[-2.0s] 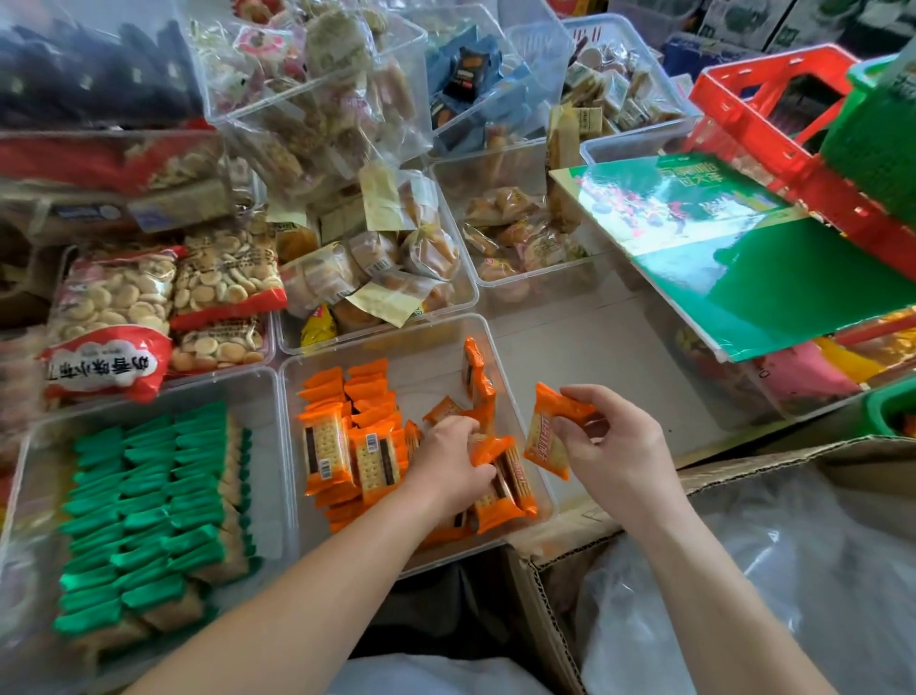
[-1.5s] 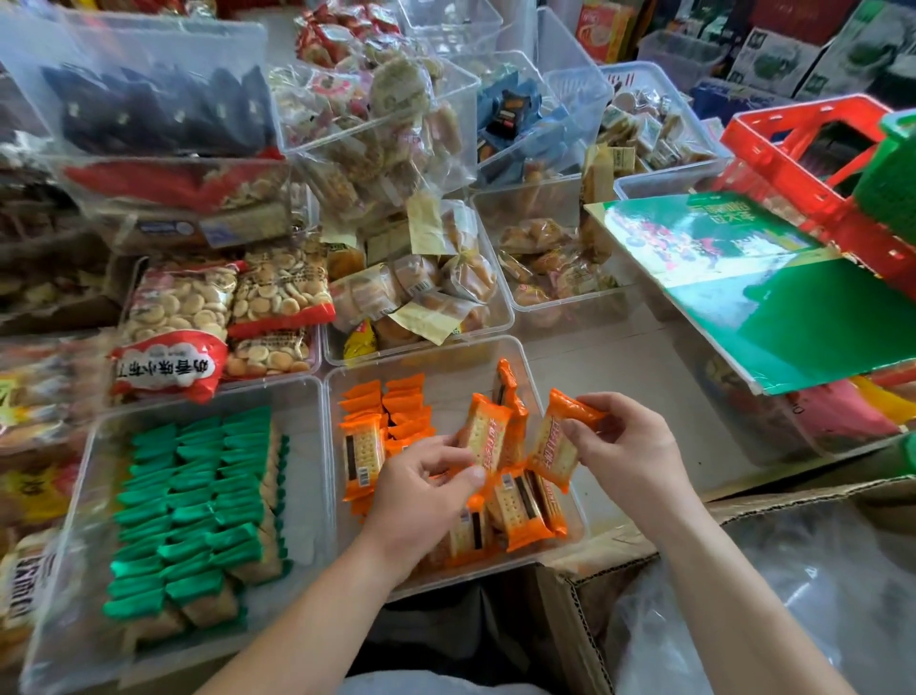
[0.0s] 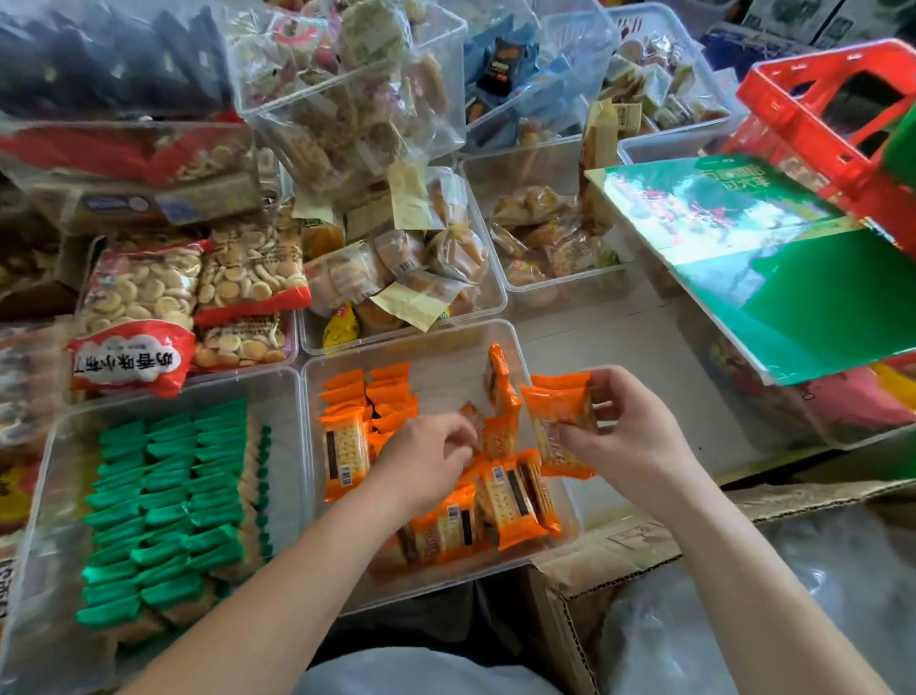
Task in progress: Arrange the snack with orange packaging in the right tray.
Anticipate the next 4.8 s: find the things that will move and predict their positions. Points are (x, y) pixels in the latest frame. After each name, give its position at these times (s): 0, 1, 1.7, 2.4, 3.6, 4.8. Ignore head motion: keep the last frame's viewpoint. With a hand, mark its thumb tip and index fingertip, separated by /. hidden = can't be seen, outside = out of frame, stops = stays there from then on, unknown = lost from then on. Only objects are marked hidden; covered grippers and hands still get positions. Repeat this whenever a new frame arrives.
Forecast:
orange cracker packet: (563, 421) (478, 468) (494, 451) (473, 451) (440, 365) (426, 363)
orange cracker packet: (558, 431) (475, 480) (491, 461) (461, 461) (439, 374) (425, 376)
orange cracker packet: (469, 438) (402, 505) (407, 480) (440, 453) (440, 387) (430, 391)
orange cracker packet: hidden hidden hidden hidden (443, 419) (445, 447)
left hand: (470, 444)/(479, 437) (424, 501)/(408, 485) (382, 489)/(375, 423) (440, 478)/(440, 458) (388, 426)/(391, 415) (384, 460)/(393, 449)
right hand: (555, 425)/(570, 390) (470, 472)/(482, 433) (486, 450)/(500, 412) (454, 464)/(467, 415) (432, 399)/(451, 354) (462, 429)/(449, 431)

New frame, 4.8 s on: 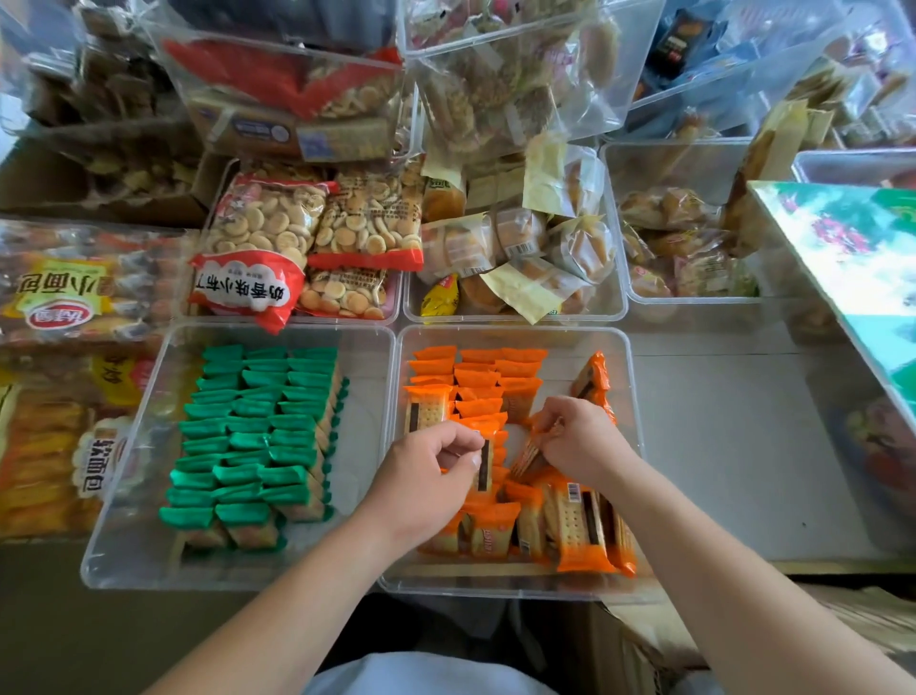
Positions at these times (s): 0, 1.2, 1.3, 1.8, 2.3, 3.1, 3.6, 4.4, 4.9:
orange cracker packet: (534, 451) (571, 421) (547, 421) (524, 409) stops
orange cracker packet: hidden hidden hidden hidden hidden (588, 449) (599, 489) (600, 473) (612, 497)
left hand: (472, 449)/(484, 441) (497, 474)/(491, 424) (487, 475)/(482, 424) (493, 475)/(491, 427) (524, 463)/(528, 437) (606, 444)/(593, 423) (591, 471)/(588, 472) (598, 511)/(583, 471) (566, 457)/(575, 435)
right hand: (549, 435)/(537, 435) (571, 413)/(558, 393) (545, 414)/(534, 396) (526, 401)/(541, 389) (556, 384)/(560, 376) (649, 419)/(646, 431) (643, 444)/(638, 444) (614, 470)/(607, 453) (611, 505)/(607, 466)

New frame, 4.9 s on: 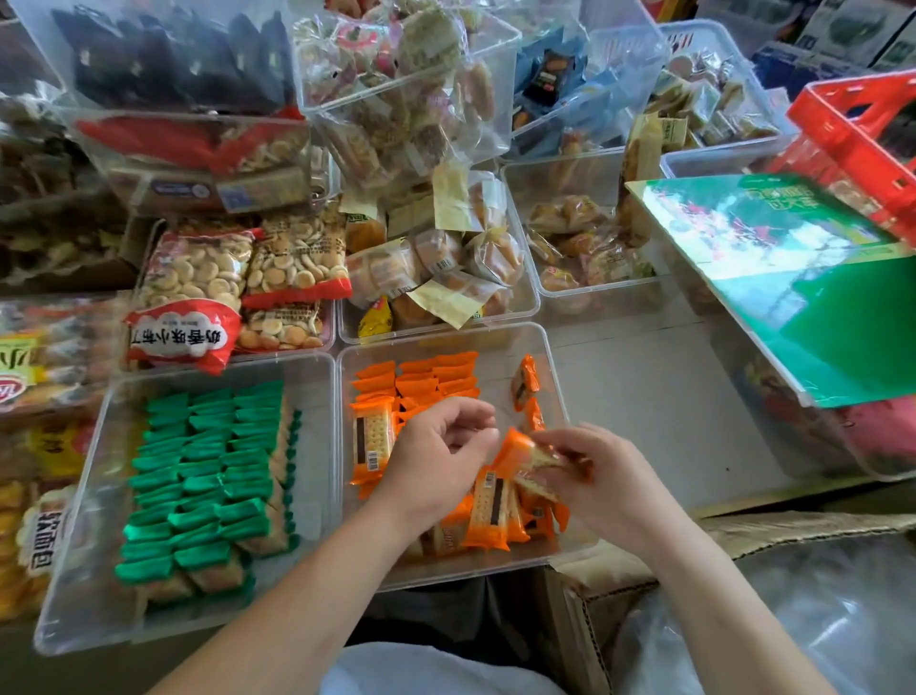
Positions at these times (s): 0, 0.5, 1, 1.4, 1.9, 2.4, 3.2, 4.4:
orange cracker packet: (535, 464) (572, 445) (543, 453) (525, 460) (506, 462) (500, 455) (415, 449) (430, 472)
orange cracker packet: (490, 510) (508, 502) (483, 494) (465, 501) (466, 489) (488, 465) (396, 453) (420, 496)
orange cracker packet: hidden hidden hidden hidden hidden hidden (485, 449) (468, 474)
left hand: (491, 436)/(495, 414) (520, 506)/(494, 470) (478, 485)/(465, 450) (460, 478)/(471, 431) (499, 481)/(487, 410) (488, 460)/(482, 426) (403, 455)/(396, 434) (449, 474)/(430, 448)
right hand: (535, 471)/(529, 438) (573, 441)/(588, 418) (551, 442)/(560, 431) (532, 449)/(537, 432) (484, 506)/(486, 445) (490, 472)/(494, 424) (494, 443)/(479, 427) (486, 467)/(485, 448)

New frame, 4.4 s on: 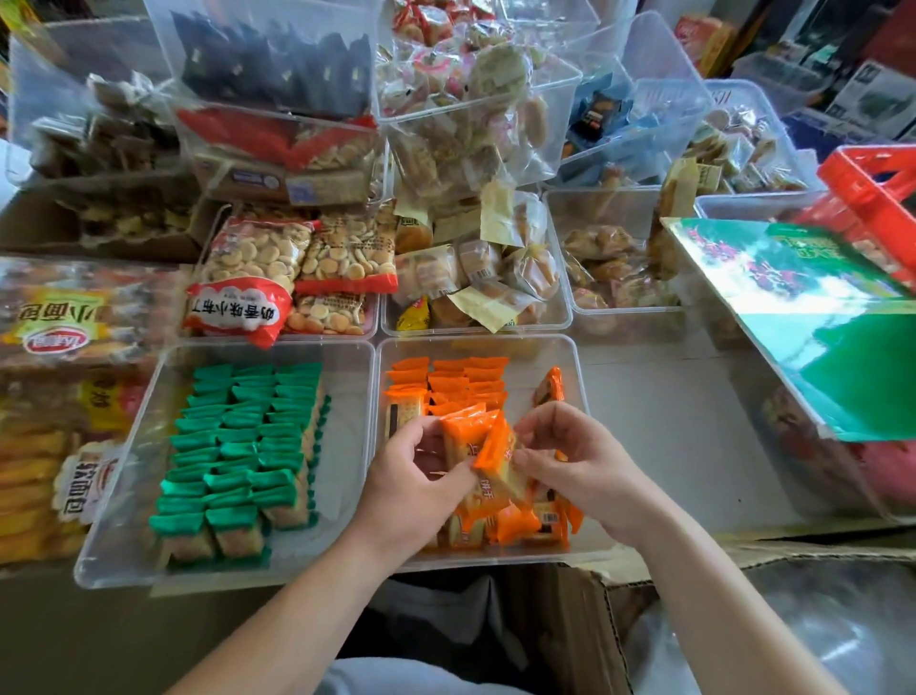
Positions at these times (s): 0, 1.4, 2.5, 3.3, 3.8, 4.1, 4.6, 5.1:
orange cracker packet: (469, 451) (476, 457) (585, 403) (592, 419) (511, 408) (497, 416) stops
orange cracker packet: (467, 466) (473, 468) (574, 414) (580, 429) (508, 422) (496, 429) stops
orange cracker packet: (502, 460) (503, 466) (563, 428) (568, 440) (505, 437) (496, 443) (490, 444) (492, 451)
orange cracker packet: hidden hidden (519, 479) (535, 494) (460, 455) (454, 447) (449, 445) (438, 456)
left hand: (488, 456)/(471, 430) (486, 466)/(477, 418) (539, 485)/(529, 456) (539, 499)/(539, 481) (453, 446)/(450, 428) (446, 436)/(443, 416) (441, 432)/(437, 413) (427, 451)/(425, 431)
right hand: (520, 455)/(520, 437) (512, 462)/(494, 412) (576, 428)/(593, 377) (583, 443)/(601, 391) (506, 444)/(509, 396) (491, 454)/(497, 403) (479, 455)/(500, 442) (470, 474)/(475, 476)

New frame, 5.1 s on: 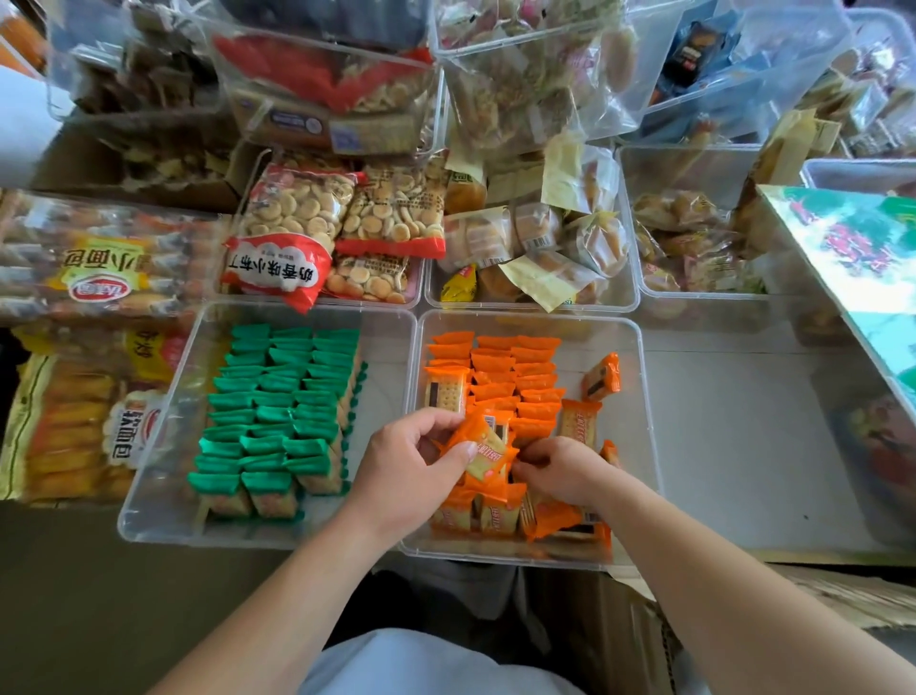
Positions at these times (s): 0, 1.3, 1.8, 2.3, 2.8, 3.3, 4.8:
orange cracker packet: (481, 449) (478, 463) (564, 458) (573, 467) (576, 464) (671, 470) (605, 474)
orange cracker packet: (548, 509) (577, 489) (628, 492) (619, 488) (641, 487) (671, 483) (607, 486)
orange cracker packet: hidden hidden hidden hidden hidden (493, 398) (558, 458)
left hand: (469, 442)/(468, 420) (474, 476)/(481, 444) (553, 476)/(556, 453) (579, 474)/(575, 453) (571, 473)/(587, 424) (540, 443)/(540, 433) (557, 481)/(563, 449)
right hand: (510, 463)/(513, 462) (601, 475)/(597, 427) (637, 471)/(642, 421) (609, 472)/(623, 414) (624, 469)/(642, 426) (659, 458)/(689, 426) (582, 476)/(617, 409)

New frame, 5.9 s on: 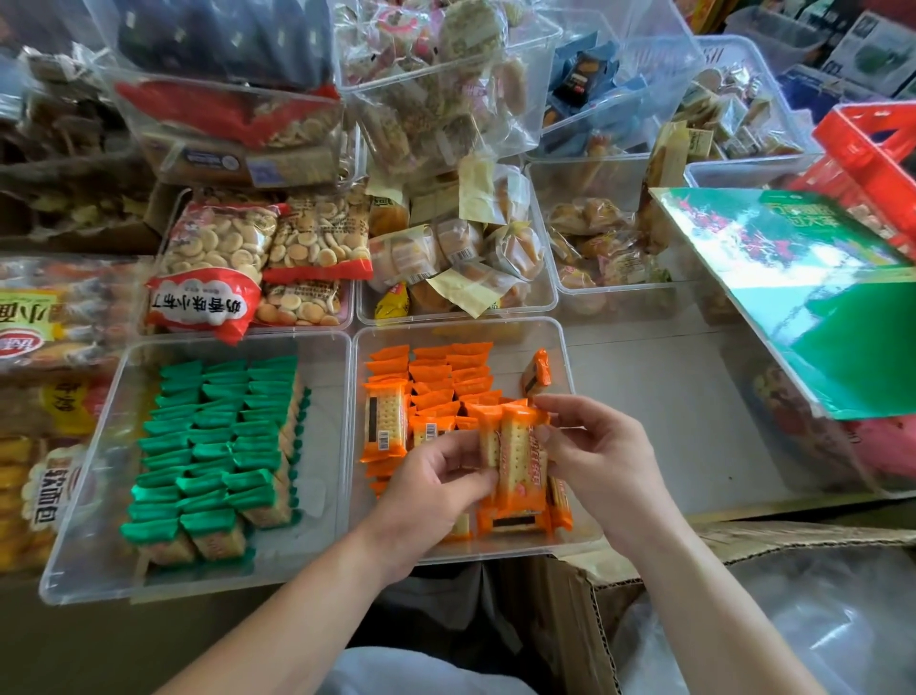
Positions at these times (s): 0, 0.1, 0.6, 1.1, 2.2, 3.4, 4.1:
orange cracker packet: (518, 454) (517, 455) (511, 443) (490, 473) (526, 427) (484, 464) (482, 498)
orange cracker packet: (522, 461) (521, 462) (511, 450) (484, 483) (525, 440) (484, 479) (496, 449)
orange cracker packet: (490, 447) (488, 448) (479, 434) (476, 434) (530, 413) (480, 457) hidden
left hand: (493, 469)/(506, 443) (490, 461)/(507, 444) (492, 462)/(488, 438) (472, 456)/(489, 452) (530, 508)/(517, 470) (418, 481)/(419, 479) (426, 464)/(441, 476)
right hand: (540, 429)/(533, 403) (537, 428)/(531, 402) (511, 460)/(515, 427) (484, 473)/(484, 404) (528, 439)/(515, 396) (487, 491)/(472, 441) (499, 441)/(499, 425)

